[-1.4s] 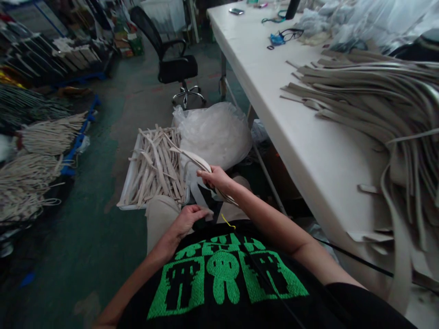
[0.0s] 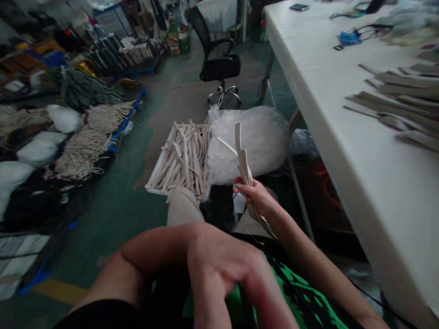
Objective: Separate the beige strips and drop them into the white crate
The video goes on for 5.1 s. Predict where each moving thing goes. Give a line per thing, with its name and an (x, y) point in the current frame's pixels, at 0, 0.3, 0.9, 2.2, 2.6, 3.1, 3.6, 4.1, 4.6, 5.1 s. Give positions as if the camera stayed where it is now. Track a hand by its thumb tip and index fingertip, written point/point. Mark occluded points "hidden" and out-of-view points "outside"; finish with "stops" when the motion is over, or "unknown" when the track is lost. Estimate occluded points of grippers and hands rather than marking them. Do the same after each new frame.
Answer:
bunch of beige strips: (246, 174) (245, 174) (234, 180) (244, 195) (243, 202) (238, 201) (232, 197) (245, 190) (242, 199) (237, 198)
single beige strip: hidden hidden hidden (211, 184) (214, 193) (212, 190) (215, 196) (228, 195) (212, 188) (202, 182)
clear plastic sleeve: (239, 203) (239, 201) (233, 207) (201, 194) (198, 199) (199, 199) (203, 187) (208, 192) (190, 179) (191, 177)
right hand: (234, 185)/(234, 182) (234, 185)/(235, 182) (226, 190)/(227, 187) (243, 204)/(247, 208) (242, 212)/(250, 219) (238, 211)/(243, 216) (226, 211)/(229, 203) (241, 195)/(237, 196) (236, 207)/(239, 209) (234, 206)/(234, 207)

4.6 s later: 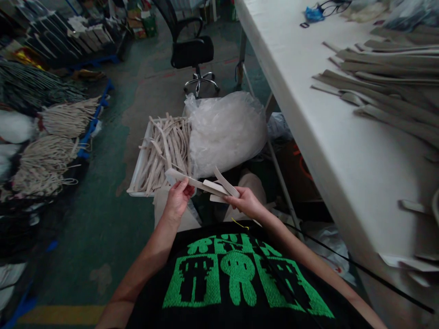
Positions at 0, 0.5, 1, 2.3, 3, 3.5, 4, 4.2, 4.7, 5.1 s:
bunch of beige strips: (226, 189) (222, 188) (218, 184) (240, 185) (225, 188) (221, 180) (220, 188) (218, 183) (264, 172) (256, 164)
single beige strip: (195, 183) (185, 178) (196, 179) (207, 183) (200, 184) (216, 194) (206, 196) (202, 191) (210, 186) (210, 229)
clear plastic sleeve: (171, 176) (172, 175) (189, 179) (191, 180) (189, 178) (207, 185) (208, 185) (209, 186) (210, 186) (210, 229)
left hand: (189, 177)/(185, 181) (200, 182)/(196, 185) (209, 187)/(206, 187) (191, 178)/(189, 183) (196, 179)/(189, 183) (215, 188)/(210, 189) (211, 187)/(208, 187) (214, 189)/(211, 187) (176, 171)/(183, 168) (191, 165)/(192, 171)
right hand: (221, 198)/(225, 199) (220, 197)/(220, 197) (218, 195)/(219, 196) (242, 198)/(243, 190) (221, 203)/(222, 200) (215, 191)/(218, 192) (220, 202)/(216, 198) (220, 197)/(219, 196) (251, 194)/(253, 192) (245, 165)/(233, 168)

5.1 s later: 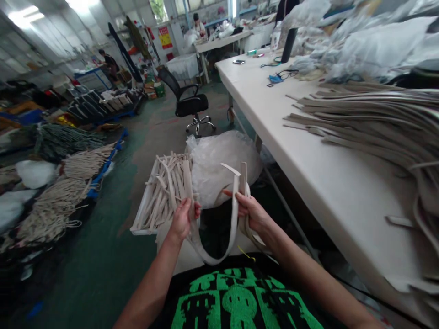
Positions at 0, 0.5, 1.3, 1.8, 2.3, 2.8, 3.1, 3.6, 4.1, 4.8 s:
bunch of beige strips: (246, 192) (233, 181) (240, 188) (243, 192) (248, 201) (258, 199) (265, 198) (276, 194) (249, 201) (241, 203)
single beige strip: (211, 261) (219, 264) (215, 232) (180, 232) (171, 175) hidden hidden hidden hidden hidden
clear plastic sleeve: (211, 261) (219, 264) (215, 232) (180, 232) (171, 175) hidden hidden hidden hidden hidden
left hand: (191, 197)/(193, 202) (216, 209)/(220, 210) (221, 225)/(218, 233) (167, 218)/(165, 213) unknown
right hand: (236, 193)/(227, 197) (221, 190)/(224, 191) (231, 189)/(236, 190) (234, 195)/(236, 197) (239, 204)/(241, 207) (247, 201)/(248, 204) (255, 198)/(251, 201) (268, 193)/(260, 197) (242, 201)/(239, 206) (235, 205)/(235, 211)

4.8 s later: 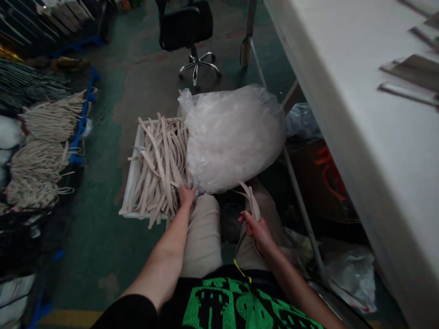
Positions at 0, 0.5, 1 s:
bunch of beige strips: (252, 207) (255, 210) (230, 185)
left hand: (195, 188)/(190, 187) (186, 184)/(188, 188) (187, 179)/(187, 184)
right hand: (244, 211)/(242, 215) (246, 213)/(244, 216) (219, 190)/(223, 186)

